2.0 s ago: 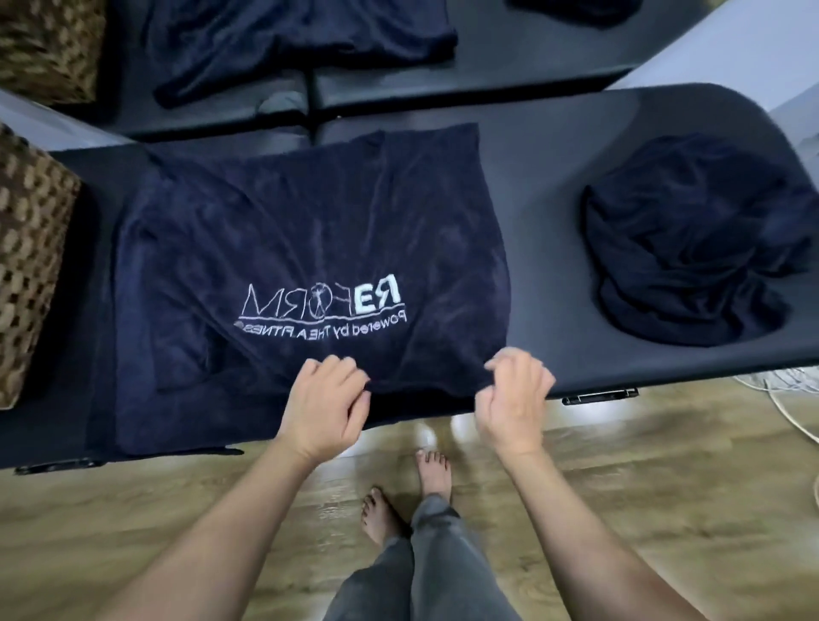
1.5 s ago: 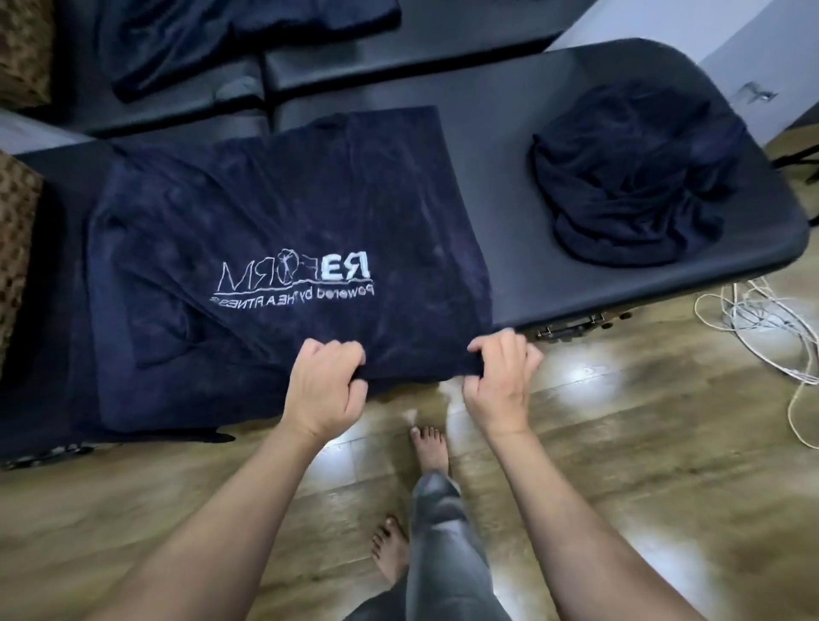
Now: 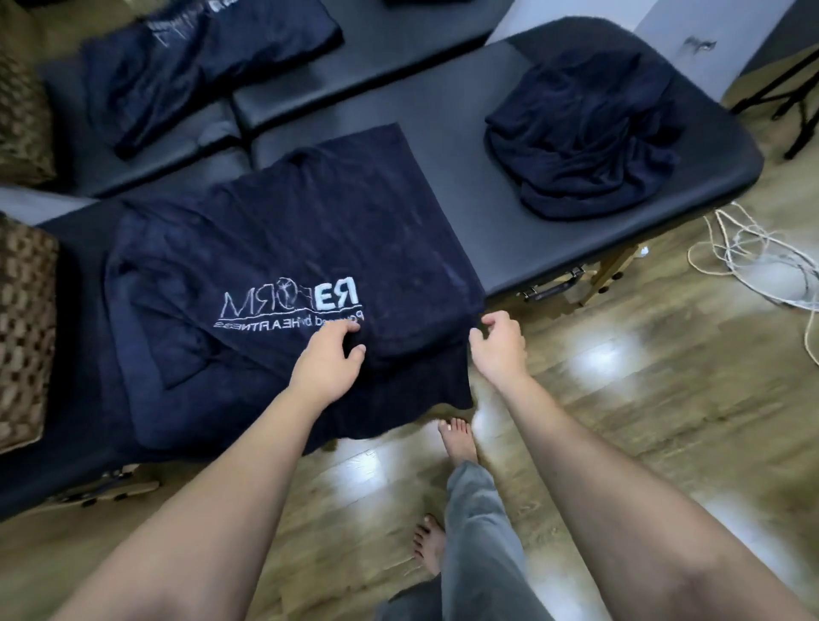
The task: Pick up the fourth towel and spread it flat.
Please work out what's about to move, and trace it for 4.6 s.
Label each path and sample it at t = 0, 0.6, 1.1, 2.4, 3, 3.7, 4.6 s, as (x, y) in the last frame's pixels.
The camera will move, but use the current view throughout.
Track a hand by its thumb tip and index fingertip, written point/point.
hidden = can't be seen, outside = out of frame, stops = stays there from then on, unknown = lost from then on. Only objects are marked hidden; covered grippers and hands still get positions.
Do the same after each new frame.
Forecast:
navy towel with white logo: (297, 292) (307, 279) (312, 266) (281, 274) (241, 253) (277, 362) hidden
left hand: (355, 346)/(352, 326) (181, 254)/(169, 257) (144, 186)/(141, 216) (66, 239)/(81, 240) outside outside unknown
right hand: (468, 329)/(476, 322) (373, 178)/(385, 173) (379, 116)/(392, 137) (375, 130)/(386, 143) (405, 7)/(428, 44) (535, 28)/(525, 46) unknown

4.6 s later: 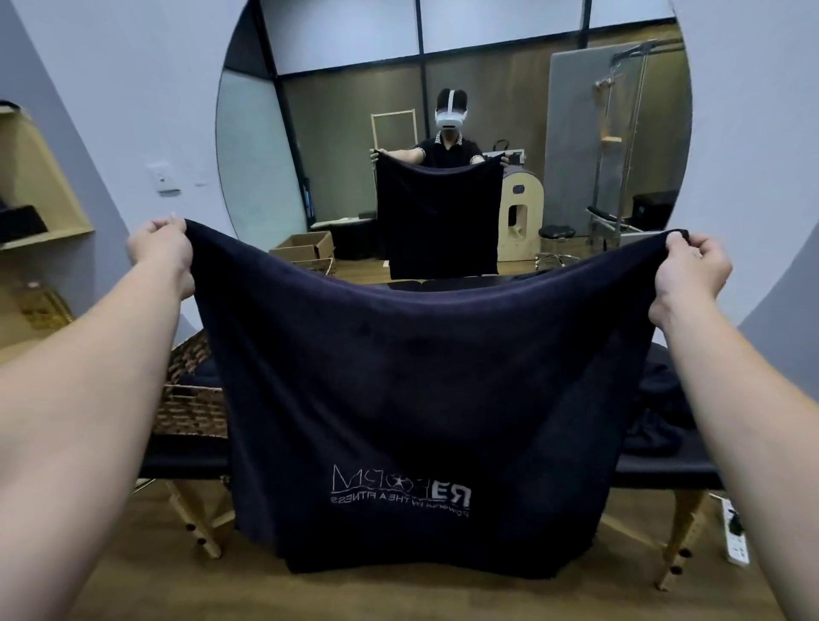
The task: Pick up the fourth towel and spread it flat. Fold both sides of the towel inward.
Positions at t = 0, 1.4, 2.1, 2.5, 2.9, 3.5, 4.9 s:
navy towel with white logo: (422, 416) (425, 366) (429, 388) (427, 404) (430, 416) (440, 398) (457, 397)
left hand: (183, 218)/(180, 230) (331, 311)/(334, 311) (375, 342)/(372, 338) (391, 355)/(381, 347) (436, 374)/(429, 365) (557, 415)/(533, 413) (544, 454)/(541, 462)
right hand: (671, 237)/(675, 244) (523, 310)/(525, 308) (478, 346)/(482, 341) (473, 354)/(481, 346) (514, 366)/(526, 359) (522, 364)/(527, 362) (535, 432)/(521, 426)

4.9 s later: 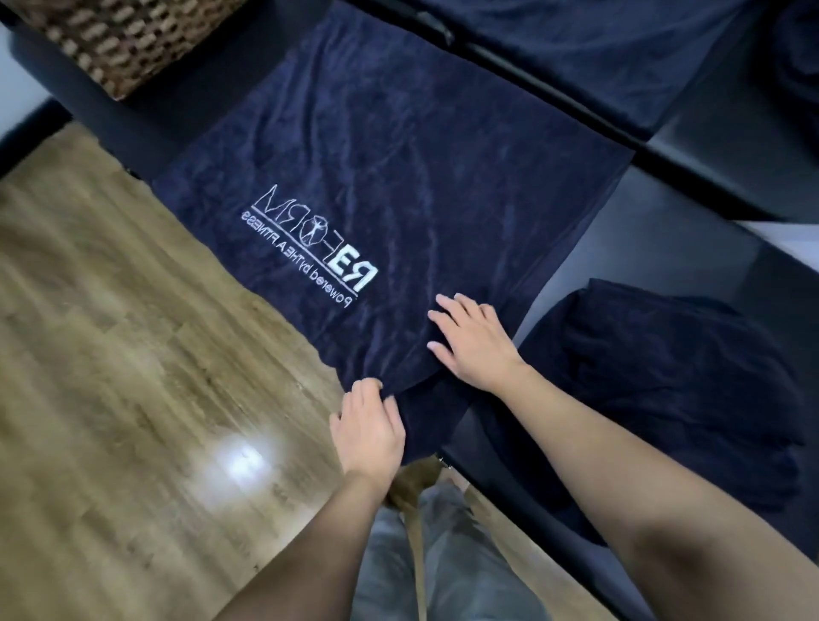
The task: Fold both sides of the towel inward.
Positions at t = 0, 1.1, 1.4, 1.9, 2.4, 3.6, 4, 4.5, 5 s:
navy towel with white logo: (390, 211) (408, 256) (402, 248) (405, 249) (406, 262) (422, 252) (421, 261) (420, 230) (350, 172)
left hand: (384, 398)/(385, 397) (428, 455)/(425, 468) (408, 430)/(432, 432) (363, 468)/(349, 469) (347, 479)/(338, 477) (358, 465)/(348, 461) (385, 488)/(380, 466) (316, 453)/(316, 448) (166, 332)/(163, 335)
right hand: (431, 351)/(436, 320) (514, 349)/(511, 342) (534, 297)/(550, 302) (531, 264)/(537, 270) (590, 257)/(597, 242) (643, 197)/(641, 192) (645, 198)/(635, 196) (658, 124)/(665, 120) (552, 5)/(552, 6)

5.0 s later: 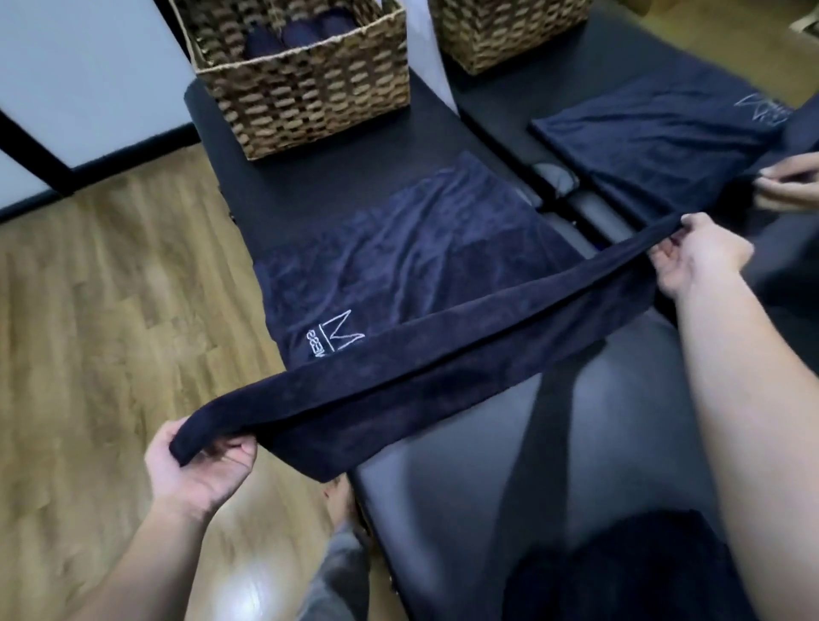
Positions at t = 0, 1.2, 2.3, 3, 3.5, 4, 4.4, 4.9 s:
navy towel with white logo: (435, 320) (385, 261) (347, 274) (364, 295) (332, 309) (295, 319) (312, 267) (350, 273)
left hand: (200, 432)/(195, 425) (295, 232)/(281, 222) (255, 289)/(260, 294) (261, 328)/(274, 328) (261, 343)/(286, 339) (203, 342)/(221, 343) (251, 253)/(270, 244) (275, 334)/(292, 284)
right hand: (680, 219)/(681, 222) (429, 297)/(458, 299) (325, 384)/(325, 399) (310, 424)/(311, 421) (275, 424)/(280, 413) (251, 442)/(265, 439) (320, 384)/(337, 380) (338, 359)/(385, 389)

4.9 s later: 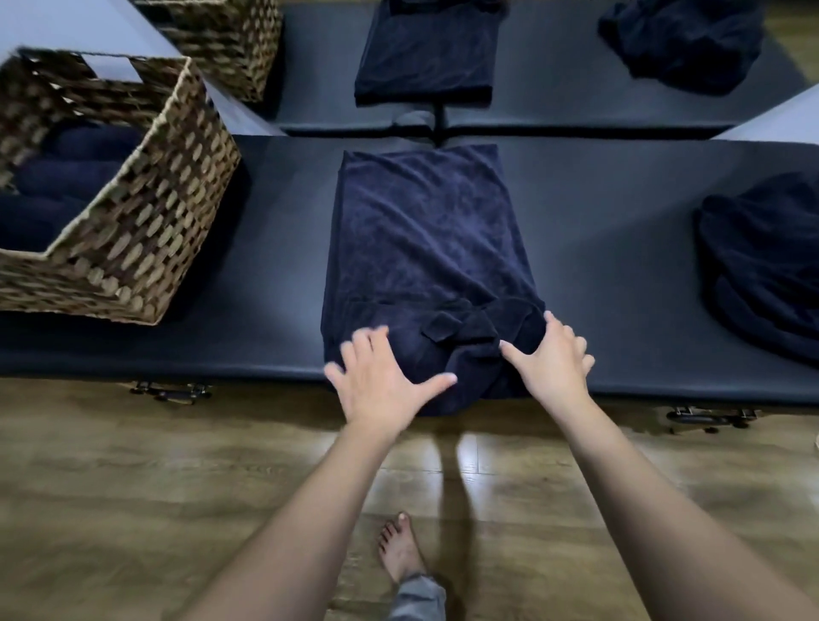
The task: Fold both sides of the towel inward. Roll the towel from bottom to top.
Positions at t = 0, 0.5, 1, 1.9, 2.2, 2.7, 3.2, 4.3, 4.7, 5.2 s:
navy towel with white logo: (433, 275) (436, 274) (432, 272) (424, 252) (424, 251) (425, 250) (420, 238) (418, 235) (417, 236) (417, 223)
left hand: (451, 375)/(392, 341) (390, 332)/(388, 350) (429, 405)/(418, 368) (439, 319)/(439, 303) (418, 352)/(419, 307) (436, 319)/(408, 316) (418, 268)/(403, 289) (451, 304)/(424, 261) (440, 301)/(428, 261) (434, 253)/(409, 245)
right hand: (500, 340)/(544, 321) (538, 319)/(544, 325) (483, 384)/(496, 359) (470, 298)/(482, 310) (471, 296)/(486, 310) (447, 332)/(474, 302) (438, 250)/(461, 269) (455, 247)/(448, 255) (449, 296)/(454, 254) (436, 258)/(459, 251)

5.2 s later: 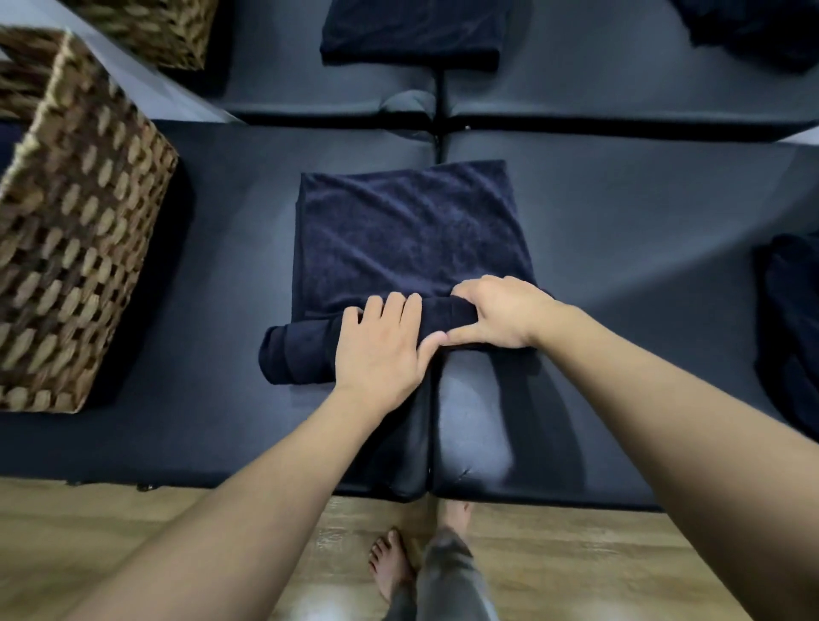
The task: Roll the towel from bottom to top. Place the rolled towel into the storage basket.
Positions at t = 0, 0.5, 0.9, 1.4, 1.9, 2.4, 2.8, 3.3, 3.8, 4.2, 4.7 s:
navy towel with white logo: (412, 282) (408, 250) (408, 243) (407, 223) (403, 196) (398, 173) (397, 184) (402, 252) (312, 213) outside outside
left hand: (434, 328)/(402, 307) (408, 243)/(403, 279) (415, 248)/(399, 259) (396, 195)/(391, 220) (407, 154)/(400, 186) (399, 140)/(391, 162) (405, 165)/(407, 146) (406, 295)/(395, 236) (300, 266)/(286, 182) outside outside
right hand: (437, 337)/(466, 317) (432, 260)/(455, 272) (435, 224)/(442, 248) (422, 208)/(441, 235) (429, 177)/(446, 198) (432, 115)/(440, 132) (406, 150)/(431, 160) (417, 301)/(447, 248) (327, 271)/(347, 183) outside outside

